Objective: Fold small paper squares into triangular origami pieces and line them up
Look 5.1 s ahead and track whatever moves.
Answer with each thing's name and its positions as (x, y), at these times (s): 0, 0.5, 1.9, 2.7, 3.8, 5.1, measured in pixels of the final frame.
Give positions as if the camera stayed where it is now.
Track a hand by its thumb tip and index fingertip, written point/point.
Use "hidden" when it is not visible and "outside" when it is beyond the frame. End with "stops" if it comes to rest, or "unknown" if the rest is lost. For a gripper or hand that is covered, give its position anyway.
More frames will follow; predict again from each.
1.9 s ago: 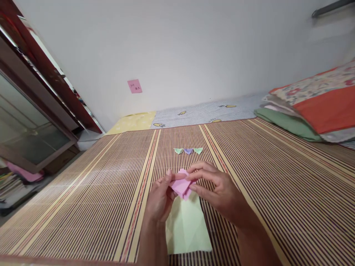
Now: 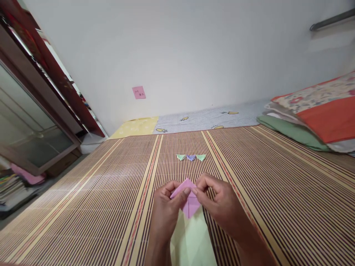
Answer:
pink origami paper: (188, 198) (194, 197) (191, 196) (192, 194) (192, 176) (187, 188)
left hand: (192, 189)/(189, 193) (204, 195)/(197, 196) (189, 187)/(184, 194) (186, 185)/(187, 197) (191, 184)/(189, 189) (191, 187)/(188, 187)
right hand: (195, 187)/(203, 198) (197, 179)/(197, 191) (191, 182)/(193, 189) (192, 181)/(194, 191) (190, 183)/(188, 180) (193, 184)/(194, 190)

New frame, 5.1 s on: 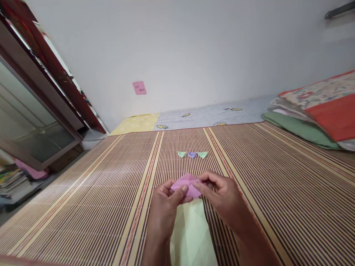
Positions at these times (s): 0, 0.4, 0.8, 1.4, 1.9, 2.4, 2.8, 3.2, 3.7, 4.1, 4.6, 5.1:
pink origami paper: (187, 186) (190, 189) (192, 192) (193, 192) (190, 189) (189, 186) (188, 179) (189, 185) (190, 182) (194, 172) (193, 171) (189, 176)
left hand: (192, 185)/(188, 185) (196, 190)/(194, 189) (200, 192)/(198, 193) (197, 190)/(199, 191) (198, 194)/(193, 190) (191, 189)/(190, 184) (192, 188)/(189, 185) (194, 188)/(191, 196) (194, 188)/(192, 191) (191, 181)/(176, 169) (184, 178)/(172, 174) (185, 178)/(177, 174)
right hand: (193, 182)/(195, 188) (195, 182)/(199, 191) (196, 182)/(203, 193) (199, 183)/(205, 190) (195, 184)/(198, 194) (194, 184)/(194, 193) (193, 180)/(196, 192) (193, 181)/(194, 190) (195, 180)/(198, 190) (202, 173)/(203, 181) (201, 174)/(202, 182) (194, 178)/(196, 187)

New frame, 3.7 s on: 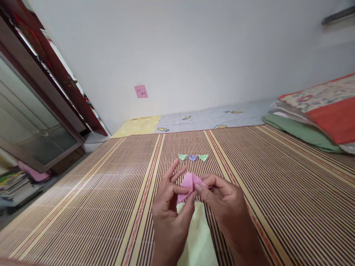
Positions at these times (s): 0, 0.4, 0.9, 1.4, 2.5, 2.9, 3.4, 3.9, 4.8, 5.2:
pink origami paper: (191, 185) (195, 175) (194, 175) (190, 179) (188, 184) (188, 184) (185, 185) (193, 192) (201, 189) (191, 185)
left hand: (195, 191)/(193, 195) (192, 184)/(177, 172) (185, 181)/(173, 177) (186, 181)/(178, 177) (187, 182)/(182, 183) (186, 182)/(184, 183) (181, 181)/(176, 183) (197, 186)/(196, 190) (206, 188)/(203, 189) (193, 185)/(190, 189)
right hand: (196, 183)/(199, 193) (203, 176)/(204, 184) (202, 178)/(203, 185) (195, 181)/(197, 191) (192, 184)/(195, 196) (191, 185)/(194, 195) (195, 182)/(198, 181) (195, 184)/(194, 193) (205, 177)/(206, 187) (195, 184)/(198, 191)

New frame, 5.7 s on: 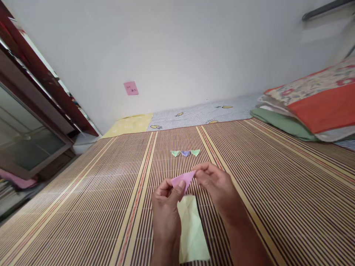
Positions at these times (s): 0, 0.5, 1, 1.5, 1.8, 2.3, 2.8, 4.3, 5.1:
pink origami paper: (184, 181) (185, 186) (187, 183) (189, 185) (184, 188) (184, 185) (184, 183) (178, 185) (189, 183)
left hand: (186, 180)/(184, 187) (181, 179)/(179, 187) (180, 176)/(179, 179) (182, 177)/(186, 178) (183, 178)/(183, 180) (180, 178)/(180, 175) (179, 177)/(182, 172) (170, 177)/(169, 182) (181, 179)/(177, 176)
right hand: (195, 170)/(193, 176) (198, 168)/(197, 177) (187, 182)/(182, 182) (186, 182)/(177, 179) (188, 179)/(174, 179) (192, 178)/(183, 181) (188, 175)/(185, 178) (178, 188)/(181, 192) (187, 177)/(190, 188)

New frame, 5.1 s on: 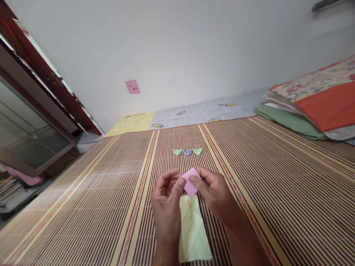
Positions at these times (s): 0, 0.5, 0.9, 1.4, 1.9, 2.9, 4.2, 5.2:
pink origami paper: (191, 182) (193, 179) (191, 179) (188, 181) (189, 182) (186, 179) (190, 187) (181, 188)
left hand: (183, 178)/(179, 175) (188, 183)/(179, 182) (188, 181)/(185, 184) (183, 178)/(179, 183) (182, 178)/(176, 181) (180, 177)/(178, 181) (183, 178)/(182, 185) (174, 178)/(175, 185)
right hand: (189, 175)/(191, 187) (192, 173)/(193, 184) (193, 172)/(194, 184) (191, 174)/(195, 189) (187, 181)/(190, 190) (187, 173)/(188, 181) (184, 185)/(191, 193) (185, 183)/(187, 193)

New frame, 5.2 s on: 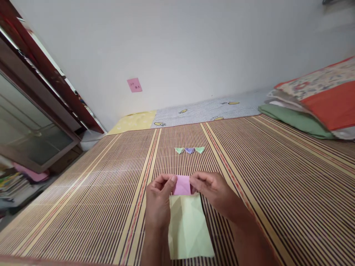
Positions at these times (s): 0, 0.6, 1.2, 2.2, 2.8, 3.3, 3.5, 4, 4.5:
pink origami paper: (183, 185) (192, 182) (186, 182) (188, 185) (189, 186) (189, 186) (190, 187) (190, 190) (181, 184)
left hand: (176, 176)/(177, 182) (185, 179)/(187, 180) (180, 186)/(182, 179) (184, 181)/(188, 188) (185, 178)/(184, 183) (185, 179)/(180, 173) (186, 179)/(182, 173) (193, 183)/(191, 196) (183, 178)/(181, 188)
right hand: (187, 181)/(188, 191) (188, 174)/(189, 181) (194, 186)/(190, 178) (189, 178)/(189, 183) (189, 176)/(191, 183) (189, 177)/(189, 173) (188, 178)/(186, 180) (188, 176)/(190, 185) (187, 178)/(190, 188)

